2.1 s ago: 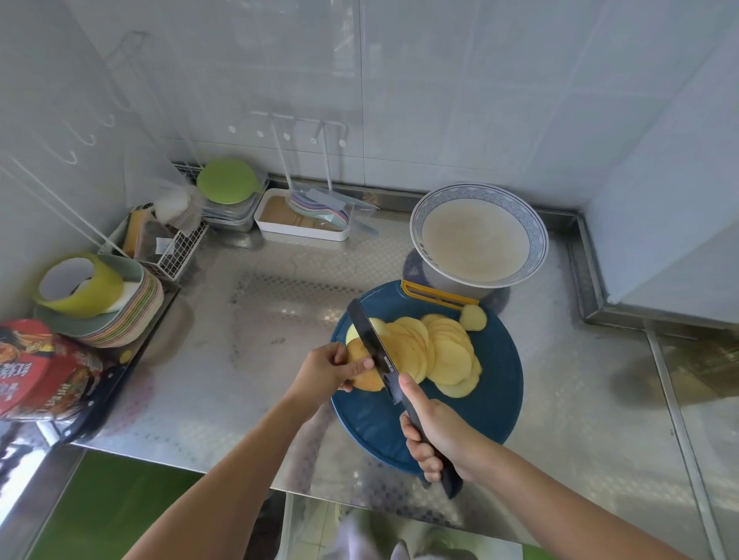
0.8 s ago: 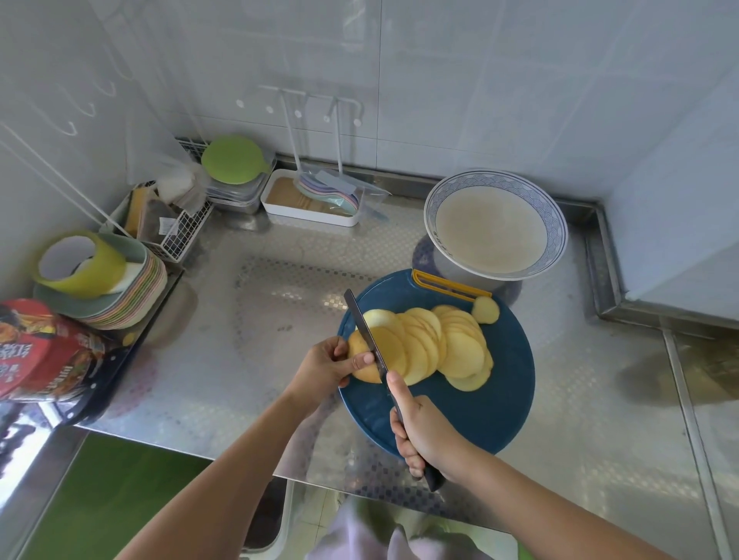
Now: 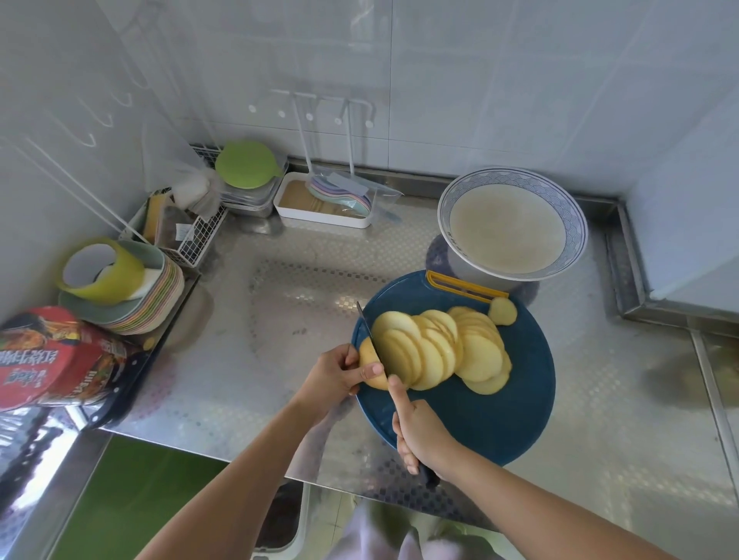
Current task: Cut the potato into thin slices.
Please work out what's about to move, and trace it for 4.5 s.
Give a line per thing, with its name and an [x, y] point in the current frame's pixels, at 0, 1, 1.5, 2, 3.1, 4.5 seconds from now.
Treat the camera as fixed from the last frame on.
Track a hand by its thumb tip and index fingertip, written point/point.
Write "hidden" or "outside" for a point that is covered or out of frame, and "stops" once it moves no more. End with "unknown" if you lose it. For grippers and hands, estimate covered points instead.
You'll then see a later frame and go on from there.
black kitchen knife: [390, 384] [414, 398] [409, 399] [404, 398] [392, 377] [389, 383]
right hand: [389, 374]/[404, 429] [412, 384]/[444, 443] [407, 389]/[443, 443] [407, 395]/[440, 448] [388, 367]/[418, 417] [385, 374]/[405, 429]

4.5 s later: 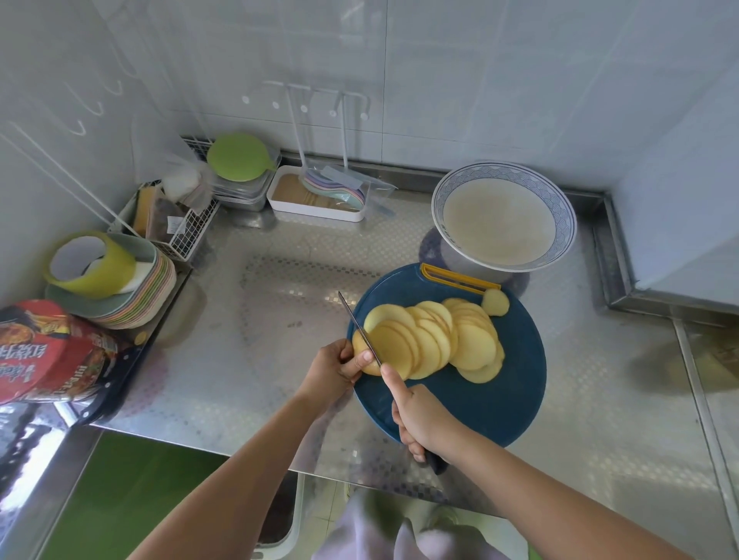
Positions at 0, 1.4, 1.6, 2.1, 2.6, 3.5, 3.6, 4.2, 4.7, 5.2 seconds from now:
black kitchen knife: [386, 373] [378, 361] [386, 365] [388, 368] [407, 378] [400, 378] [404, 376] [389, 364] [399, 389] [389, 380]
left hand: [372, 353]/[346, 357] [381, 377]/[347, 378] [362, 361]/[351, 376] [375, 344]/[356, 361] [377, 343]/[355, 361] [374, 349]/[348, 360] [382, 350]/[352, 357] [377, 344]/[350, 355] [375, 345]/[351, 358] [373, 347]/[352, 362]
right hand: [382, 364]/[402, 417] [376, 352]/[391, 403] [383, 348]/[402, 398] [382, 351]/[399, 403] [405, 359]/[429, 420] [395, 364]/[428, 419] [400, 358]/[429, 415] [389, 346]/[409, 404] [398, 372]/[418, 434] [389, 366]/[409, 424]

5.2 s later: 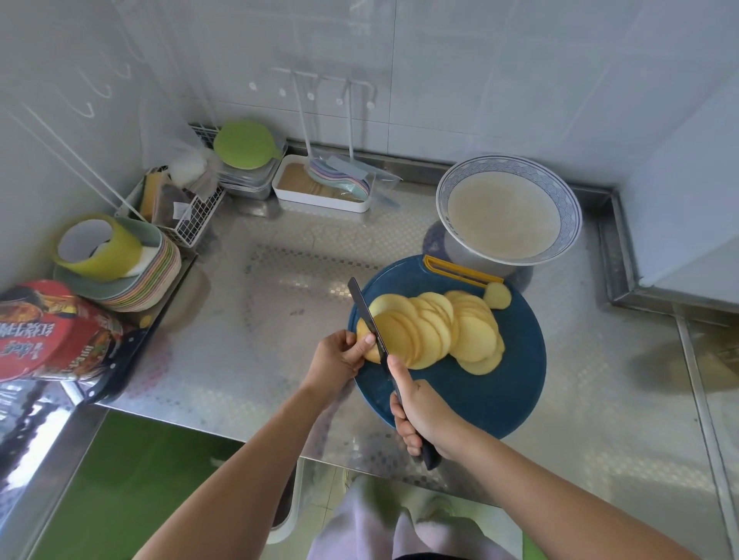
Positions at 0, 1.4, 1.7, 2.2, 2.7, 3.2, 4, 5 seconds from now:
black kitchen knife: [388, 368] [371, 355] [371, 354] [376, 352] [381, 359] stops
left hand: [374, 336]/[353, 350] [368, 341]/[351, 357] [364, 341]/[357, 356] [357, 330]/[350, 350] [368, 336]/[360, 354] stops
right hand: [388, 354]/[407, 412] [371, 341]/[374, 398] [371, 339]/[375, 388] [376, 335]/[388, 387] [381, 339]/[395, 394] [394, 338]/[412, 399] [389, 339]/[409, 402] [383, 338]/[406, 395]

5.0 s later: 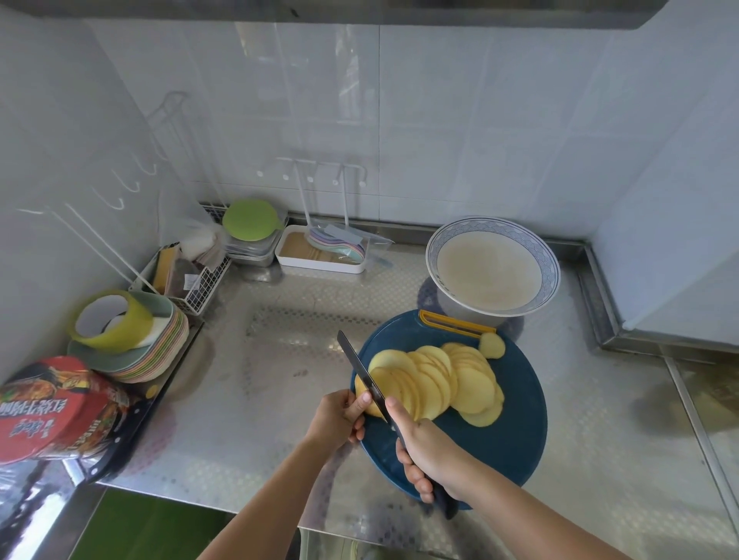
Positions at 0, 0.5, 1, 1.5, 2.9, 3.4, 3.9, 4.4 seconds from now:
black kitchen knife: [389, 418] [391, 416] [396, 425] [380, 422] [393, 427] [393, 429] [386, 429] [394, 437]
potato end piece: [365, 396] [365, 397] [368, 399] [362, 400] [376, 406] stops
left hand: [375, 391]/[359, 414] [374, 393]/[361, 413] [378, 399]/[360, 413] [368, 397]/[358, 419] [375, 399]/[366, 425] [378, 406]/[368, 430] [386, 414]/[367, 435] [384, 406]/[368, 426]
right hand: [385, 395]/[412, 452] [386, 391]/[411, 449] [394, 399]/[418, 461] [383, 404]/[395, 459] [393, 405]/[411, 465] [394, 408]/[413, 468] [387, 407]/[395, 469] [398, 417]/[415, 477]

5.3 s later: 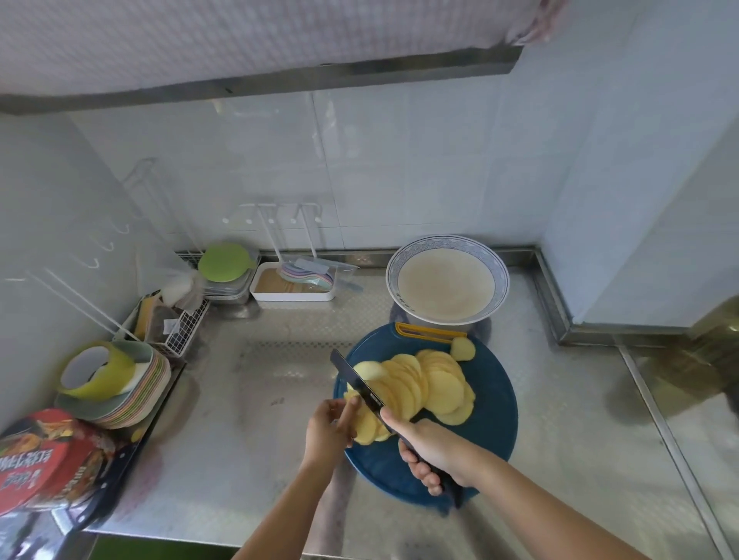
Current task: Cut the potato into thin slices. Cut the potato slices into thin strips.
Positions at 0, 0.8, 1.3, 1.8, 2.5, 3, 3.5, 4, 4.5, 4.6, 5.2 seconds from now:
black kitchen knife: [388, 419] [521, 392] [509, 408] [485, 411] [486, 410] [473, 407] [464, 414] [460, 421] [457, 423] [457, 422] [465, 414]
potato end piece: [354, 404] [359, 412] [359, 412] [353, 449] hidden hidden hidden hidden hidden hidden hidden
round blue cutting board: [425, 415] [428, 417] [426, 464] stops
small stack of potato slices: [367, 421] [367, 421] [367, 421] [373, 467] [358, 460] [361, 462] [364, 463] [363, 463] [365, 457] stops
left hand: [356, 399]/[351, 410] [398, 452]/[325, 425] [392, 509]/[314, 472] [399, 501]/[336, 416] [384, 493]/[335, 414] [387, 483]/[353, 434] [369, 490]/[350, 426] [390, 474]/[343, 430] [387, 455]/[352, 428] [393, 461]/[353, 429] [397, 463]/[345, 446]
right hand: [380, 405]/[414, 452] [518, 415]/[558, 444] [509, 436]/[554, 463] [484, 438]/[514, 471] [481, 436]/[515, 471] [468, 434]/[503, 465] [459, 439]/[494, 474] [455, 449]/[487, 485] [447, 445]/[480, 483] [448, 446]/[479, 484] [457, 438]/[490, 475]

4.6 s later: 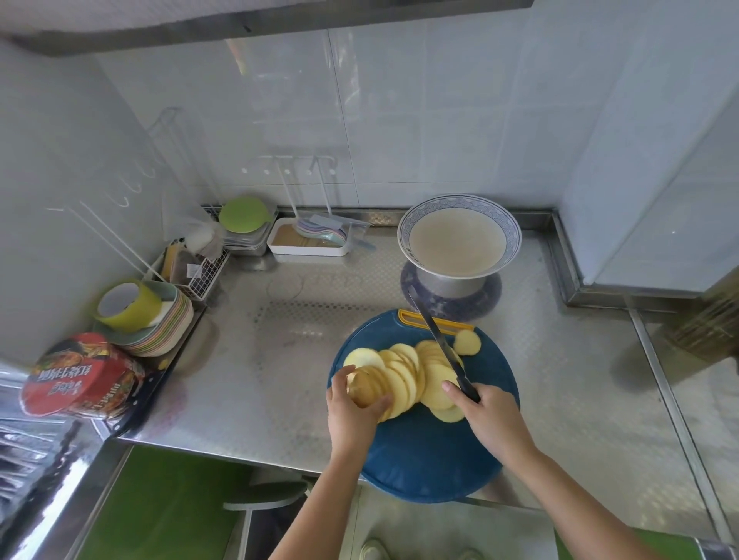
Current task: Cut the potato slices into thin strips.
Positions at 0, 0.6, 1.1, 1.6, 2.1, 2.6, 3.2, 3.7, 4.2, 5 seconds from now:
black kitchen knife: [455, 363] [463, 356] [461, 352] [468, 345] [492, 343] [483, 347] [473, 357] [472, 357] [472, 359] [494, 381]
small stack of potato slices: [367, 388] [367, 391] [362, 399] [335, 378] [390, 307] [395, 323] stops
left hand: [392, 396]/[356, 366] [396, 399]/[349, 383] [387, 408]/[342, 386] [366, 382]/[320, 370] [393, 332]/[380, 293] [406, 330]/[385, 297] [427, 390]/[361, 328] [431, 397]/[400, 338] [411, 405]/[407, 348] [411, 408]/[400, 356]
right hand: [445, 384]/[471, 418] [454, 378]/[482, 411] [453, 375]/[483, 405] [459, 370]/[487, 401] [485, 368]/[517, 398] [475, 372]/[503, 402] [464, 380]/[492, 412] [463, 381]/[493, 412] [461, 381]/[491, 412] [485, 403]/[510, 438]

